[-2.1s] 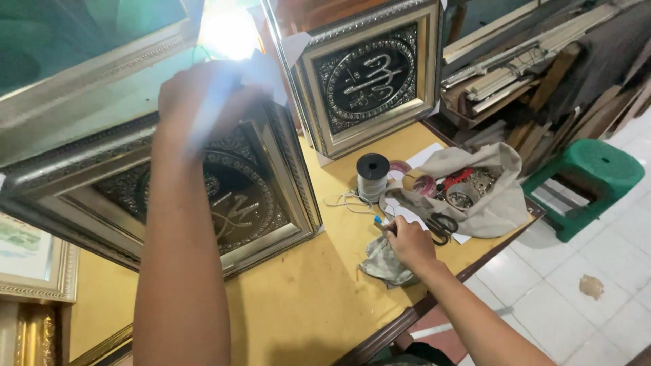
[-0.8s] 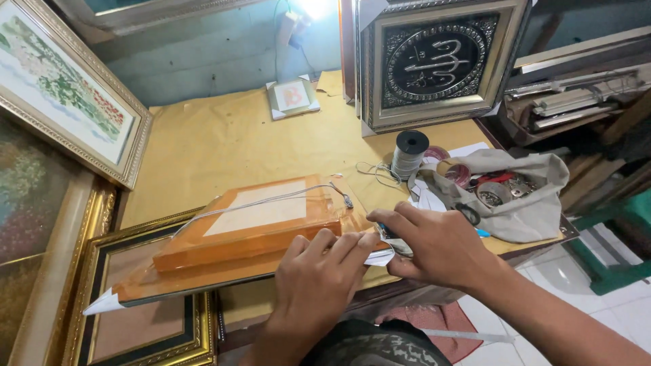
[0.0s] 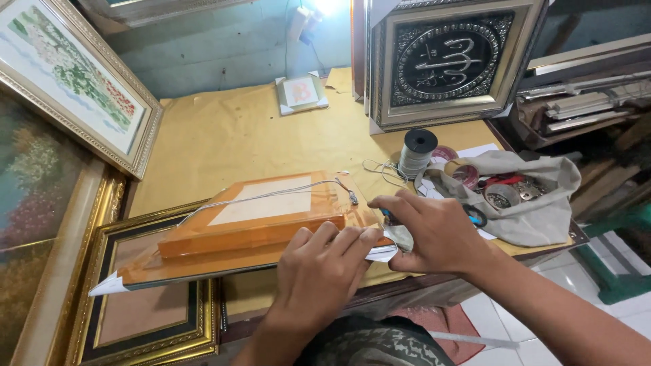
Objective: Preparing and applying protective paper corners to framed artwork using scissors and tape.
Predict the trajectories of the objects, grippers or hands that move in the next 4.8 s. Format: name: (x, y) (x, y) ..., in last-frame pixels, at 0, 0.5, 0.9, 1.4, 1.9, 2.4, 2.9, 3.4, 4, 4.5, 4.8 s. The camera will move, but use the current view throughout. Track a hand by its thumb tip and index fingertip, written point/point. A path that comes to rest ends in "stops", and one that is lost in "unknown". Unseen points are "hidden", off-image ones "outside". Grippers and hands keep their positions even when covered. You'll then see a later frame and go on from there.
silver-framed calligraphy picture: (247, 230) (246, 227) (245, 221) (215, 167) (245, 113) (252, 106) (250, 100) (237, 111) (210, 180) (209, 194) (208, 192)
small blue and metal stapler: (389, 217) (383, 224) (381, 223) (401, 159) (385, 64) (368, 47) (352, 32) (369, 60) (331, 173) (333, 201) (332, 205)
white paper corner protector: (382, 251) (378, 248) (378, 241) (359, 165) (342, 54) (330, 37) (331, 41) (341, 68) (334, 197) (334, 217) (334, 217)
left hand: (368, 246)/(376, 229) (365, 249)/(367, 232) (364, 244)/(363, 232) (349, 171)/(345, 154) (330, 38)/(329, 40) (323, 24)/(328, 24) (332, 18)/(331, 10) (330, 62)/(331, 47) (323, 201)/(318, 192) (324, 221)/(319, 208) (322, 219)/(318, 209)
right hand: (391, 251)/(377, 206) (380, 255)/(370, 214) (384, 248)/(371, 212) (369, 169)/(373, 144) (353, 71)/(368, 41) (336, 46)/(332, 7) (336, 39)/(341, 37) (340, 77)/(344, 66) (336, 208)/(312, 167) (332, 224)/(314, 197) (331, 221)/(320, 197)

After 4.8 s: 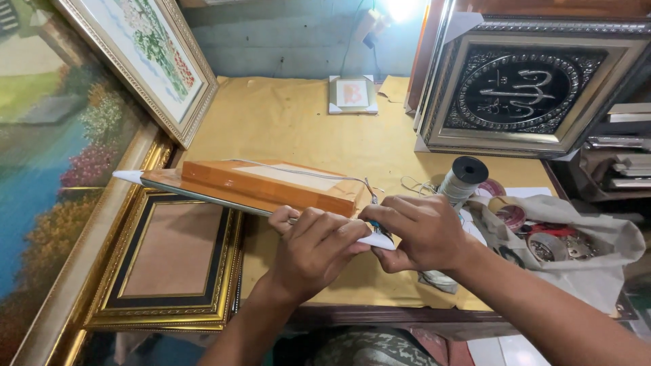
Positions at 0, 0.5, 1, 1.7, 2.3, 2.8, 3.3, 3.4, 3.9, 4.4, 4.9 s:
silver-framed calligraphy picture: (262, 189) (260, 191) (260, 189) (264, 172) (322, 88) (332, 77) (327, 74) (326, 72) (319, 79) (325, 79) (319, 94)
small blue and metal stapler: (377, 227) (374, 217) (363, 226) (381, 183) (435, 183) (431, 216) (428, 215) (427, 215) (425, 221) (425, 223) hidden
white paper corner protector: (378, 241) (378, 239) (374, 240) (382, 216) (428, 39) hidden hidden hidden (427, 15) (433, 14) (435, 32)
left hand: (368, 242)/(365, 230) (367, 249)/(370, 223) (365, 249)/(354, 210) (375, 221)/(372, 184) (429, 17)/(409, 43) (406, 11)/(404, 14) (428, 1)/(407, 10) (433, 3)/(406, 10) (436, 9)/(411, 24) (455, 13)/(413, 20) (433, 18)/(423, 20)
right hand: (373, 243)/(367, 215) (365, 251)/(356, 208) (369, 245)/(353, 218) (369, 232)/(365, 175) (425, 195)/(427, 182) (423, 232)/(422, 217) (425, 231)/(424, 218) (424, 232)/(423, 218) (422, 236)/(424, 222) (421, 227)/(422, 211) (433, 44)/(451, 28)

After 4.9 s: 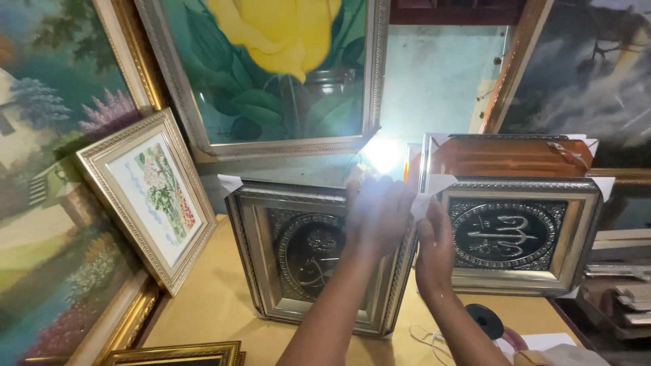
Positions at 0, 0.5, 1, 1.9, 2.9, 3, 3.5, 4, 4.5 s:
silver-framed calligraphy picture: (320, 256) (317, 260) (311, 263) (452, 319) (556, 287) (546, 284) (543, 253) (508, 231) (503, 235)
white paper corner protector: (421, 205) (417, 209) (415, 208) outside outside outside outside (610, 176) (604, 182)
left hand: (418, 196)/(408, 194) (255, 217)/(210, 204) (247, 251)/(251, 252) (299, 280)/(280, 262) (438, 272)/(443, 276) (435, 268)/(434, 273) (432, 240)/(427, 245) (458, 236)/(419, 230) (445, 250)/(414, 240)
right hand: (422, 218)/(433, 200) (401, 221)/(403, 227) (389, 242)/(396, 240) (528, 356)/outside (634, 266)/(633, 285) (632, 262)/(635, 279) (610, 241)/(606, 249) (542, 255)/(551, 258) (532, 253)/(532, 255)

